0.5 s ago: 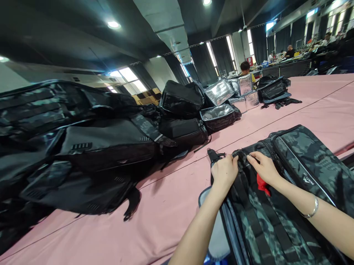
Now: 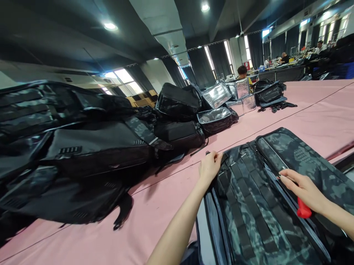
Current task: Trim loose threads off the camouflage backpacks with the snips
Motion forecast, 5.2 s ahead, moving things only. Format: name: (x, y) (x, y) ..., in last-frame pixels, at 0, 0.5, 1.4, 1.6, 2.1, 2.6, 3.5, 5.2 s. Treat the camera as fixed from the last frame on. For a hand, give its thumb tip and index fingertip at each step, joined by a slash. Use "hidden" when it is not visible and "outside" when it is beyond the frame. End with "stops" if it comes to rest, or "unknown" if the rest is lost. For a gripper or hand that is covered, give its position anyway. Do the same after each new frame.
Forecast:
camouflage backpack with gray lining: (271, 195) (277, 198) (249, 170) (248, 172) (248, 173) (250, 175) (247, 168) (237, 168)
black thread snips with red ribbon: (282, 178) (299, 189) (260, 191) (259, 195) (266, 215) (264, 209) (254, 201) (283, 220)
left hand: (221, 155)/(219, 159) (255, 149)/(253, 146) (229, 209)/(229, 205) (227, 212)/(226, 206) (225, 228)/(228, 221) (223, 216)/(226, 219) (222, 232)/(219, 227) (195, 193)/(193, 193)
right hand: (282, 181)/(279, 181) (303, 197)/(295, 191) (256, 195)/(255, 187) (255, 197)/(252, 190) (268, 214)/(258, 207) (265, 209)/(257, 202) (249, 205)/(250, 190) (283, 219)/(278, 205)

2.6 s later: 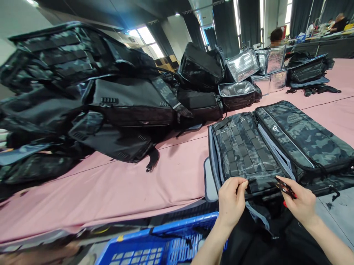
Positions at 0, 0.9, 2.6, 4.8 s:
camouflage backpack with gray lining: (277, 153) (272, 147) (257, 146) (262, 153)
black thread snips with red ribbon: (285, 188) (278, 178) (300, 202) (335, 211)
left hand: (244, 184)/(246, 186) (238, 196)/(234, 191) (213, 158)/(210, 158) (231, 204)/(222, 196)
right hand: (286, 188)/(279, 180) (271, 181)/(274, 168) (300, 201)/(297, 189) (310, 208)/(315, 201)

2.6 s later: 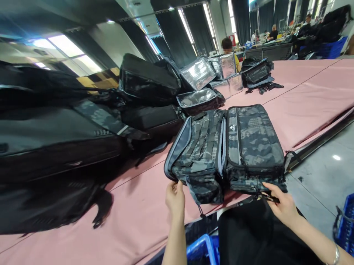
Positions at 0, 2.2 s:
camouflage backpack with gray lining: (224, 153) (230, 159)
black thread snips with red ribbon: (269, 197) (295, 193)
left hand: (179, 182)/(177, 182) (207, 227)/(196, 223)
right hand: (269, 195)/(265, 184) (278, 199)/(281, 189)

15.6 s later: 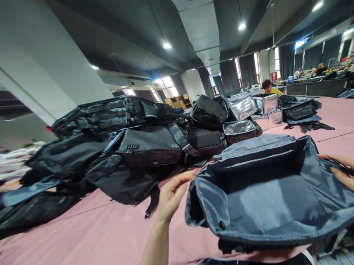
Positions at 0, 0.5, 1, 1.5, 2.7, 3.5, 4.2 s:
camouflage backpack with gray lining: (268, 193) (278, 205) (279, 205) (267, 205) (269, 210) stops
black thread snips with red ribbon: (342, 168) (349, 166) outside (269, 173) (279, 168) (269, 176) (278, 172)
left hand: (189, 182)/(192, 175) (238, 158)/(238, 159) (246, 160)/(246, 166) (246, 164)/(245, 170) (249, 167)/(246, 173) stops

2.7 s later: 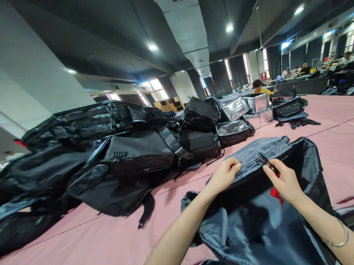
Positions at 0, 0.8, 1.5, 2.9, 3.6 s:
black thread snips with red ribbon: (268, 164) (260, 173) (267, 168) (263, 169) (260, 165)
left hand: (240, 166)/(238, 171) (240, 165)/(239, 171) (241, 166)/(237, 172) (242, 164)/(241, 169) (243, 158)/(244, 161)
right hand: (265, 170)/(267, 172) (260, 178)/(260, 175) (263, 173)/(265, 174) (262, 174)/(261, 176) (260, 170)/(259, 170)

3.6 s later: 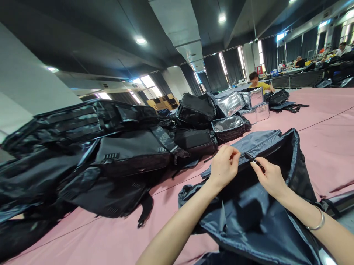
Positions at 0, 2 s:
camouflage backpack with gray lining: (252, 195) (249, 163)
black thread snips with red ribbon: (254, 160) (291, 214)
left hand: (237, 155)/(237, 158) (203, 152)/(204, 148)
right hand: (253, 165)/(253, 165) (297, 224)/(289, 213)

